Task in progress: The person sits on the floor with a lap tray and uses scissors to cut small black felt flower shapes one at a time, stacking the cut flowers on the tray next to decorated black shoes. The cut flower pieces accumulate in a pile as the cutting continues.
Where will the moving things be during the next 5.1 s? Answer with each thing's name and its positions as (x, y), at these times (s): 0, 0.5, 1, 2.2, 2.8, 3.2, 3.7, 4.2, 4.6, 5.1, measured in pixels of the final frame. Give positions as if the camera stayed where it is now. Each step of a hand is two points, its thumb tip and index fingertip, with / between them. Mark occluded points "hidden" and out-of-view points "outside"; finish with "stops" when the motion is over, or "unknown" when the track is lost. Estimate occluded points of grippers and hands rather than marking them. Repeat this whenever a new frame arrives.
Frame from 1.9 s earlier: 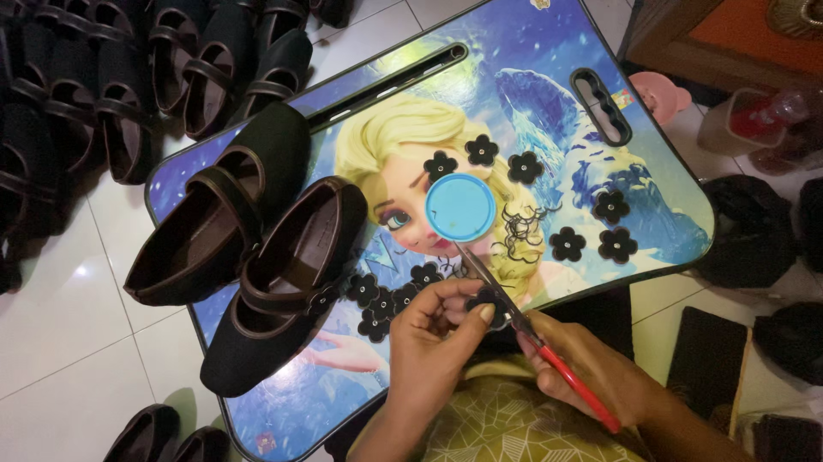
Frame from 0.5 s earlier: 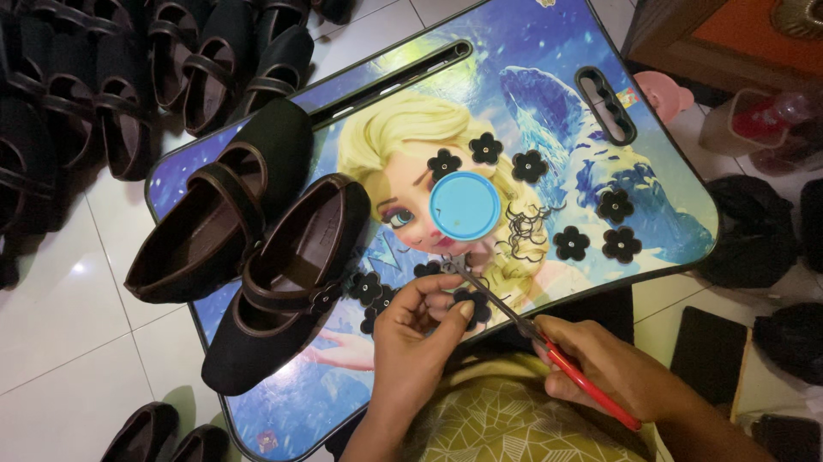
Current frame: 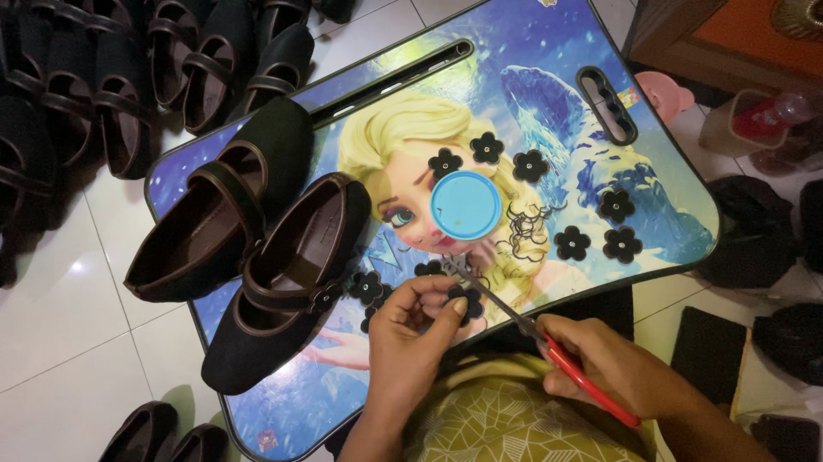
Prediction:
red-handled scissors: (543, 341) (650, 256) (665, 244) (678, 272) (609, 309) (547, 342) (538, 349) stops
black felt flower: (464, 303) (415, 303) (394, 299) stops
black felt flower: (572, 244) (572, 244) (572, 244) (575, 242) (524, 271) (499, 305) (497, 317) (497, 316) (497, 316) (491, 314)
left hand: (458, 305)/(455, 285) (398, 310)/(384, 285) (376, 298)/(353, 276) (547, 271)/(558, 240) (511, 283)/(502, 246) (486, 308)/(475, 294) (495, 321)/(478, 306) (495, 322)/(470, 317) (494, 325)/(471, 318) (488, 324)/(467, 313)
right hand: (539, 388)/(546, 360) (613, 291)/(634, 282) (628, 266)/(653, 240) (628, 296)/(658, 279) (616, 358)/(574, 323) (546, 398)/(524, 349) (544, 400)/(509, 338) (528, 390)/(515, 358) (531, 402)/(513, 360) (531, 397)/(521, 367)

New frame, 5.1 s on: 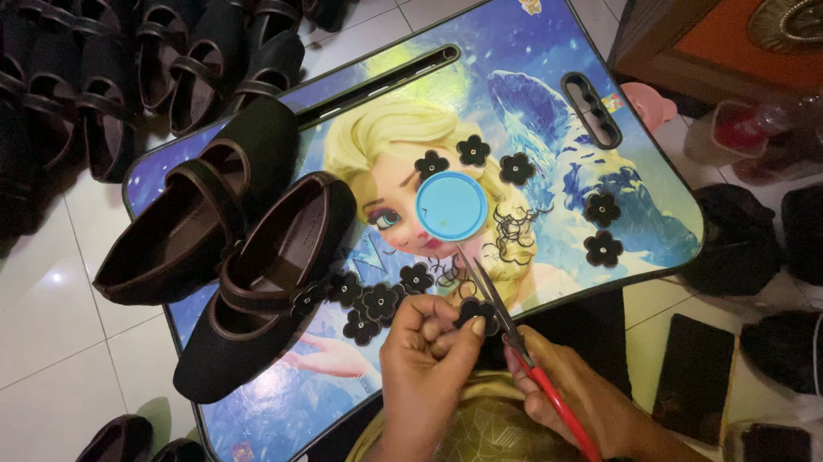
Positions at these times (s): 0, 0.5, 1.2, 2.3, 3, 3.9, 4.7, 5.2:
black felt flower: (478, 317) (467, 316) (469, 318) (463, 317) (458, 314) (469, 315) (484, 321) (484, 324)
left hand: (476, 329)/(455, 318) (469, 327)/(441, 273) (470, 328)/(439, 270) (464, 326)/(431, 269) (457, 325)/(425, 268) (465, 323)/(449, 288) (483, 329)/(473, 300) (485, 330)/(476, 305)
right hand: (520, 403)/(510, 373) (517, 405)/(514, 369) (518, 408)/(514, 371) (524, 406)/(520, 365) (536, 410)/(528, 360) (530, 407)/(517, 374) (521, 399)/(510, 371) (520, 399)/(503, 360)

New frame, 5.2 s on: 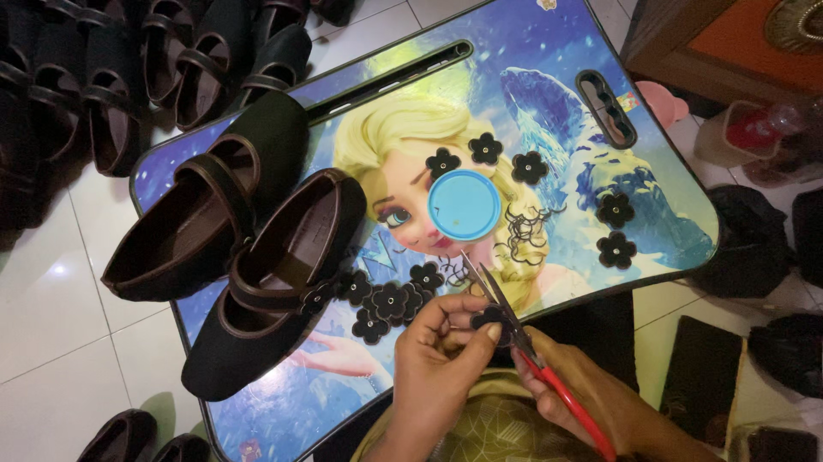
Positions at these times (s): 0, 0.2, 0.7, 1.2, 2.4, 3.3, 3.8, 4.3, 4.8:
black felt flower: (492, 325) (493, 325) (485, 327) (477, 323) (470, 319) (467, 321) (464, 319) (480, 326) (479, 328)
left hand: (493, 331)/(484, 305) (493, 332)/(485, 305) (485, 332)/(480, 305) (474, 329)/(464, 293) (472, 324)/(449, 285) (468, 327)/(442, 284) (464, 324)/(440, 285) (477, 330)/(466, 301) (476, 332)/(466, 303)
right hand: (529, 401)/(511, 361) (536, 406)/(517, 370) (530, 406)/(532, 377) (531, 403)/(538, 379) (529, 411)/(524, 375) (536, 409)/(530, 350) (540, 409)/(533, 367) (533, 410)/(523, 372) (525, 407)/(518, 366)

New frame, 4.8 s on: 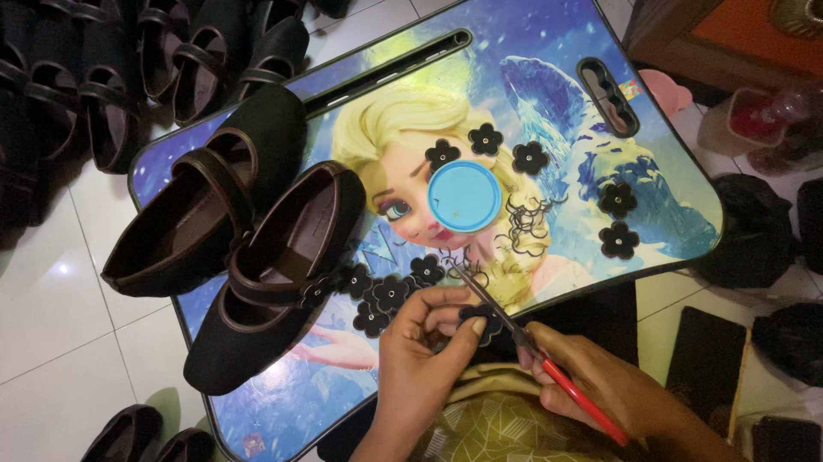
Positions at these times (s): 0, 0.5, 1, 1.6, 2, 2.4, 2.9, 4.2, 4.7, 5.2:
black felt flower: (481, 321) (465, 311) (472, 311) (472, 311) (469, 311) (467, 310) (463, 307) (479, 316) stops
left hand: (478, 325)/(467, 295) (471, 313)/(466, 279) (475, 320)/(438, 263) (476, 319)/(441, 263) (474, 322)/(438, 265) (470, 322)/(434, 264) (466, 315)/(435, 262) (482, 325)/(472, 295) stops

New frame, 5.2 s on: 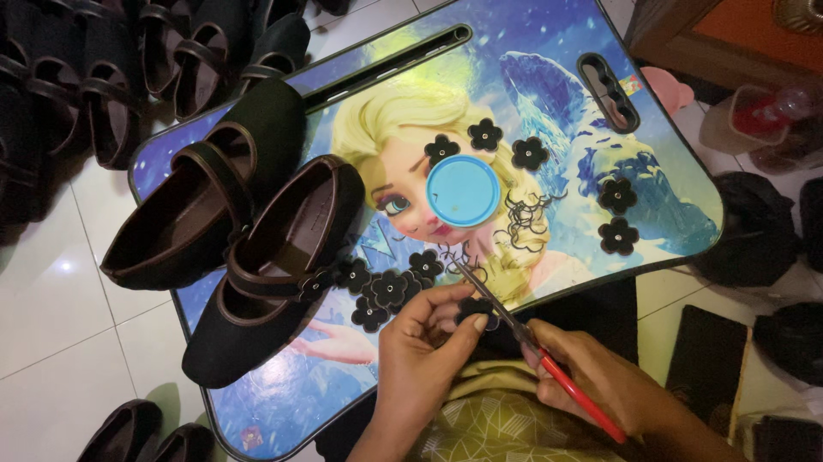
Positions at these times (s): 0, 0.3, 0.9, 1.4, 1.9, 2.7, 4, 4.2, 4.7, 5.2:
black felt flower: (477, 313) (473, 314) (464, 312) (460, 309) (458, 310) (482, 316) stops
left hand: (480, 323)/(470, 293) (475, 322)/(460, 285) (468, 321)/(453, 285) (460, 318)/(447, 290) (457, 318)/(445, 293) (478, 318)/(472, 298) (484, 319)/(475, 299) stops
right hand: (529, 389)/(531, 361) (530, 396)/(545, 373) (532, 399)/(545, 375) (537, 401)/(542, 374) (537, 403)/(554, 378) (529, 398)/(517, 357) (528, 394)/(521, 357) (526, 394)/(522, 357) (528, 387)/(520, 338) (533, 394)/(524, 328)

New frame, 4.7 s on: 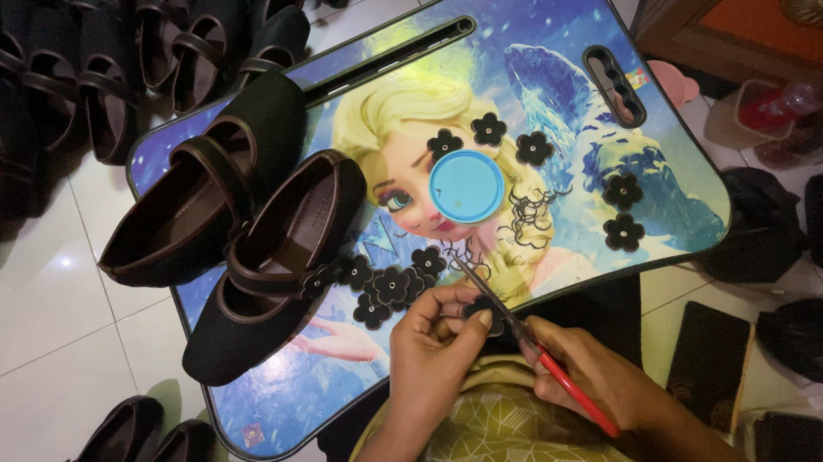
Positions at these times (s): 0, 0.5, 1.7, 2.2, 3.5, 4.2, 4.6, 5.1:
red-handled scissors: (534, 348) (536, 349) (539, 349) (545, 332) (593, 292) (720, 163) (528, 131) (610, 188)
black felt flower: (485, 316) (483, 316) (477, 319) (466, 307) (452, 290) (407, 300) (381, 301) hidden
black felt flower: (534, 148) (534, 148) (534, 148) (534, 148) (534, 148) (534, 148) (527, 153) (539, 226)
left hand: (484, 319)/(477, 297) (484, 320)/(476, 295) (475, 323)/(470, 298) (465, 314)/(453, 292) (408, 290)/(429, 273) (404, 307)/(393, 283) (396, 303)/(373, 276) (483, 316)/(460, 275)
right hand: (530, 384)/(522, 335) (535, 391)/(526, 324) (533, 393)/(535, 358) (538, 370)/(547, 357) (602, 340)/(575, 316) (652, 200)/(684, 190) (517, 154)/(540, 108) (547, 228)/(586, 199)

